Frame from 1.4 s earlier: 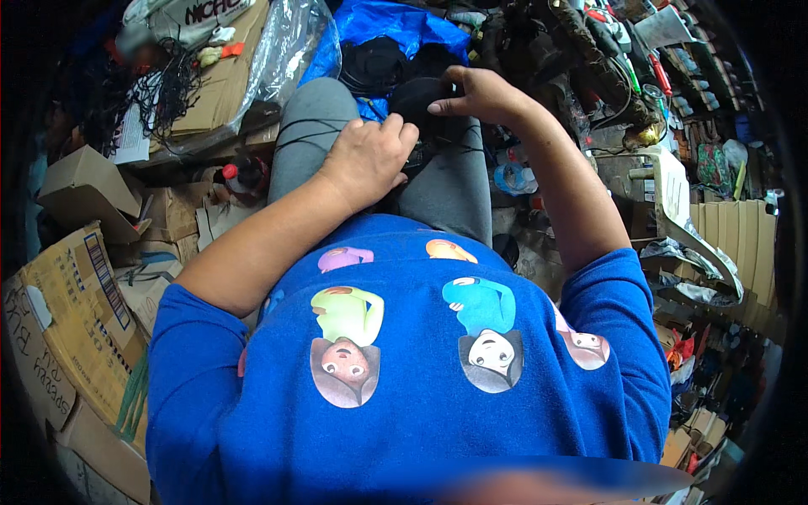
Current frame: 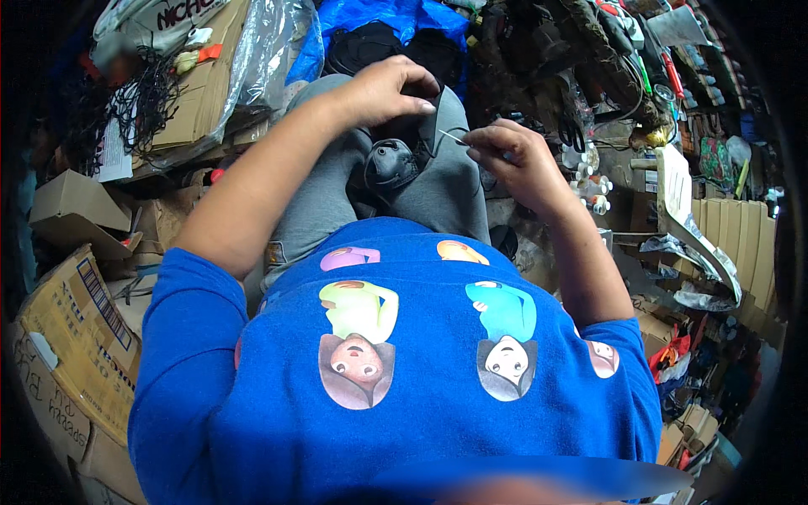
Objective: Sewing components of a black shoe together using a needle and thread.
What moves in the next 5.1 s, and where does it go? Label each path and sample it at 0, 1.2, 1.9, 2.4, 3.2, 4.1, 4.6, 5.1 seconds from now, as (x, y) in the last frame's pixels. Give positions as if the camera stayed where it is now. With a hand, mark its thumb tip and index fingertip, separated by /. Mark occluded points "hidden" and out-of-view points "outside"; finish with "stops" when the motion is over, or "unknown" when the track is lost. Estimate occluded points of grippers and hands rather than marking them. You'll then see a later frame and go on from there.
metal sewing needle: (452, 136) (446, 133) (423, 131) (422, 131) (424, 134) (417, 137) (409, 131) hidden
metal sewing needle: hidden hidden hidden (396, 118) (409, 132) (426, 135) (455, 147) hidden
black thread: (432, 149) (430, 174) (286, 99) (291, 119) (298, 124) (310, 120) (441, 146) (446, 130)
left hand: (428, 114)/(433, 90) (423, 131)/(447, 114) (259, 64)/(261, 58) (368, 125)/(381, 116) (387, 136)/(403, 128) (413, 137)/(409, 127) (405, 130)/(408, 123) (406, 135)/(408, 125)
right hand: (471, 159)/(469, 146) (471, 147)/(451, 134) (455, 157)/(437, 142) (467, 157)/(438, 139) (461, 141)/(438, 134) (430, 135)/(436, 133) (465, 164)/(470, 160) (473, 127)/(474, 116)

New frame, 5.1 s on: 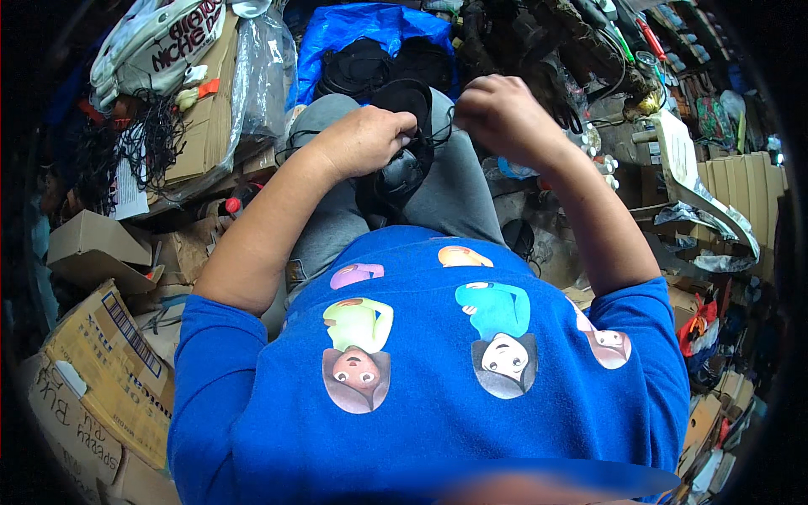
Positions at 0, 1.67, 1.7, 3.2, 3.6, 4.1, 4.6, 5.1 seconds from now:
black shoe: (409, 145) (401, 137) (401, 137) (401, 137) (417, 143) (427, 138) (430, 140) (430, 124)
metal sewing needle: hidden (291, 102) (315, 101) hidden (446, 102) hidden hidden hidden
black thread: (442, 131) (348, 148) (349, 156) (414, 145) (527, 136) (511, 126) (492, 115) (469, 103)
left hand: (405, 141)/(406, 132) (280, 102)/(288, 110) (285, 79)/(296, 92) (290, 127)/(289, 126) (453, 119)/(453, 89) (450, 124)/(448, 116) (433, 132)/(452, 129) (428, 103)/(429, 83)
right hand: (467, 124)/(467, 114) (493, 85)/(486, 85) (485, 67)/(472, 70) (501, 142)/(503, 136) (478, 132)/(474, 123) (474, 134)/(466, 123) (476, 149)/(465, 141) (462, 135)/(460, 125)

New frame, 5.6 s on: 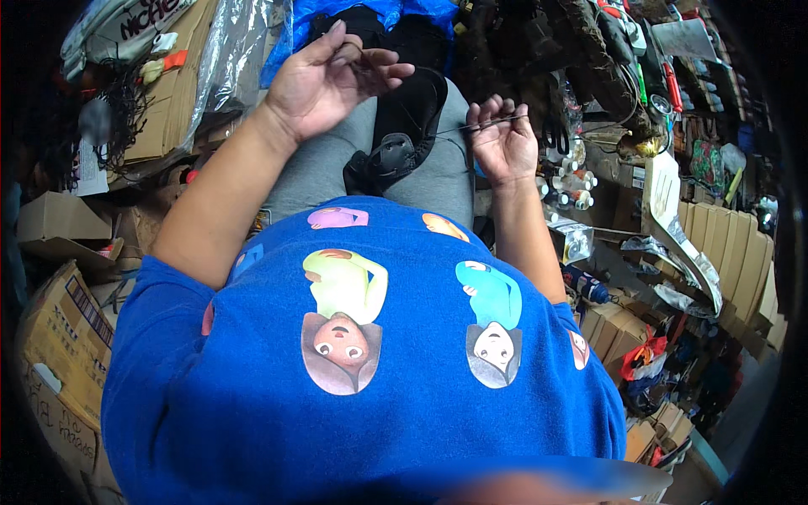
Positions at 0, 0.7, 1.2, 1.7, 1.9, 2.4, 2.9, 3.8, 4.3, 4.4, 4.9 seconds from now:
black shoe: (404, 126) (416, 109) (440, 129) (437, 147) (429, 145) (445, 152) (435, 152) (411, 153) (421, 148) stops
black thread: (470, 128) (396, 179) (396, 179) (396, 179) (396, 179) (396, 179) (396, 179) (444, 175) (467, 174) (460, 169) (452, 163)
left hand: (339, 22)/(328, 58) (399, 193)/(412, 153) (390, 155)/(402, 140) (387, 170)/(397, 167) (383, 173)/(392, 164) (412, 194)/(403, 174) (394, 195)/(414, 164) (452, 142)/(459, 116) (446, 135)/(453, 127) (446, 135)/(451, 130) (440, 133)/(454, 134)
right hand: (529, 107)/(515, 112) (458, 125)/(454, 71) (458, 126)/(480, 131) (452, 146)/(468, 147) (433, 138)/(448, 131) (458, 134)/(468, 128) (443, 135)/(456, 131) (460, 156)/(451, 155) (482, 173)/(473, 157) (480, 169)/(468, 155) (474, 169)/(460, 152)

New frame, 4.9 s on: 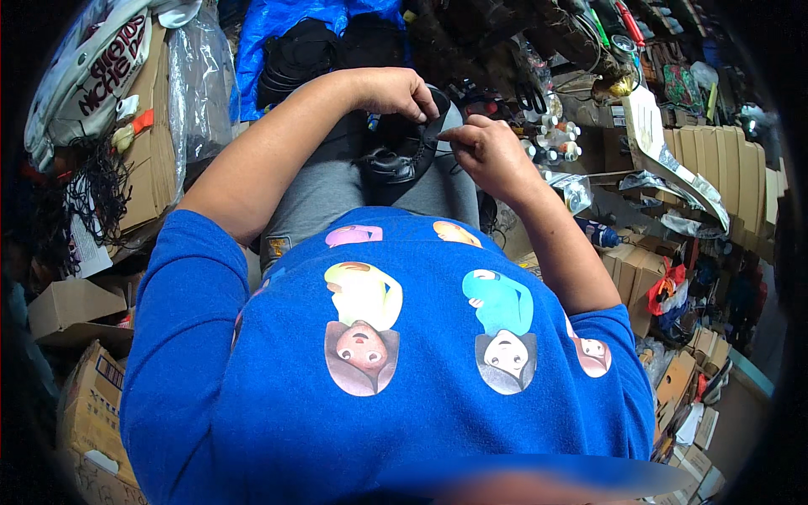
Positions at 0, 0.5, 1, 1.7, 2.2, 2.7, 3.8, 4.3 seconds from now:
metal sewing needle: hidden hidden (399, 133) (412, 137) (413, 135) (429, 140) (450, 155) (467, 124)
metal sewing needle: (436, 136) (435, 140) (421, 136) (427, 140) (428, 138) (410, 136) hidden hidden
black thread: (444, 154) (442, 158) (447, 158) (314, 122) (312, 121) (318, 124) (462, 163) (475, 152)
left hand: (420, 124)/(433, 121) (415, 136)/(437, 125) (369, 136)/(388, 127) (386, 135)/(400, 132) (384, 134)/(400, 129) (386, 141)/(401, 126) (400, 136)/(407, 129) (401, 136)/(409, 128)
right hand: (462, 150)/(444, 137) (455, 152)/(439, 142) (448, 161)/(436, 146) (450, 151)/(435, 137) (452, 150)/(435, 138) (446, 157)/(435, 139) (465, 174)/(466, 170) (481, 133)/(480, 122)

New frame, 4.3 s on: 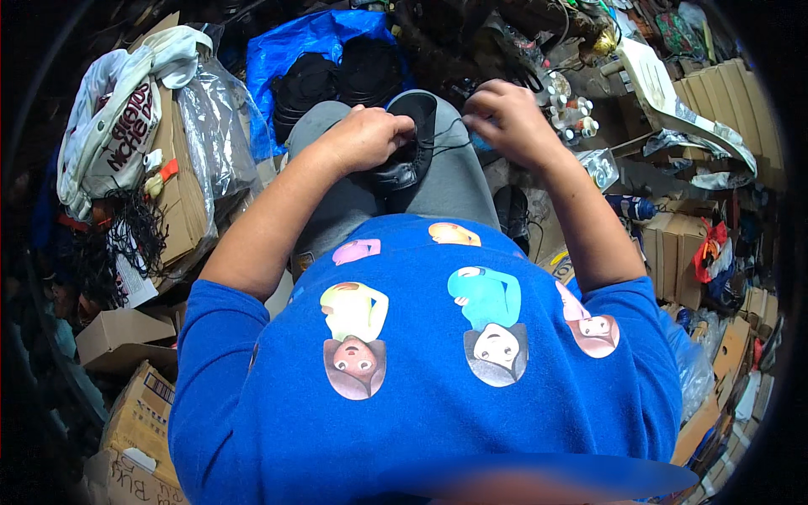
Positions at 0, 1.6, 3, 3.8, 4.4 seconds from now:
metal sewing needle: (460, 119) hidden hidden (444, 145) (446, 149)
black thread: (449, 139) (440, 150) hidden (439, 146) (407, 144)
left hand: (399, 144)/(406, 135) (72, 165)/(63, 163) (415, 135)/(434, 123) (402, 156)/(406, 144) (313, 78)/(314, 106)
right hand: (475, 124)/(472, 114) (623, 210)/(622, 202) (442, 145)/(439, 145) (448, 154)/(456, 141) (507, 114)/(506, 144)

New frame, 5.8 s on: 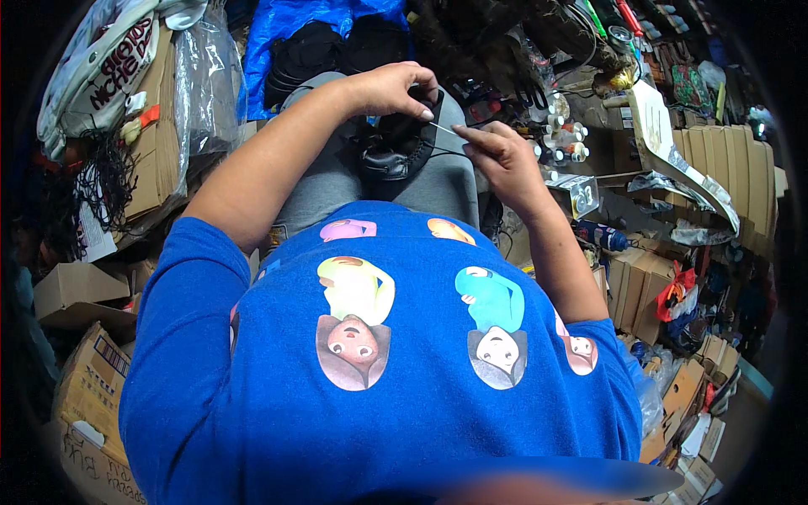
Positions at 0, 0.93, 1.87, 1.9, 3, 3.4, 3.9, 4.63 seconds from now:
metal sewing needle: (442, 128) (436, 133) (422, 132) (422, 132) (414, 131) hidden hidden hidden
metal sewing needle: hidden hidden (406, 124) (413, 125) (430, 131) (424, 132) (447, 131) hidden
black thread: (444, 151) (444, 149) (298, 109) (299, 109) (304, 106) (309, 102) (311, 99) (334, 105)
left hand: (426, 118)/(433, 97) (415, 129)/(438, 118) (373, 129)/(384, 124) (376, 128)/(387, 122) (394, 139)/(400, 128) (404, 131)/(405, 124) (405, 133)/(410, 126) (276, 108)/(284, 102)
right hand: (468, 151)/(456, 132) (461, 145)/(444, 132) (455, 155)/(435, 138) (456, 153)/(436, 136) (437, 146)/(431, 130) (432, 135)/(437, 131) (478, 140)/(476, 143) (495, 136)/(494, 131)

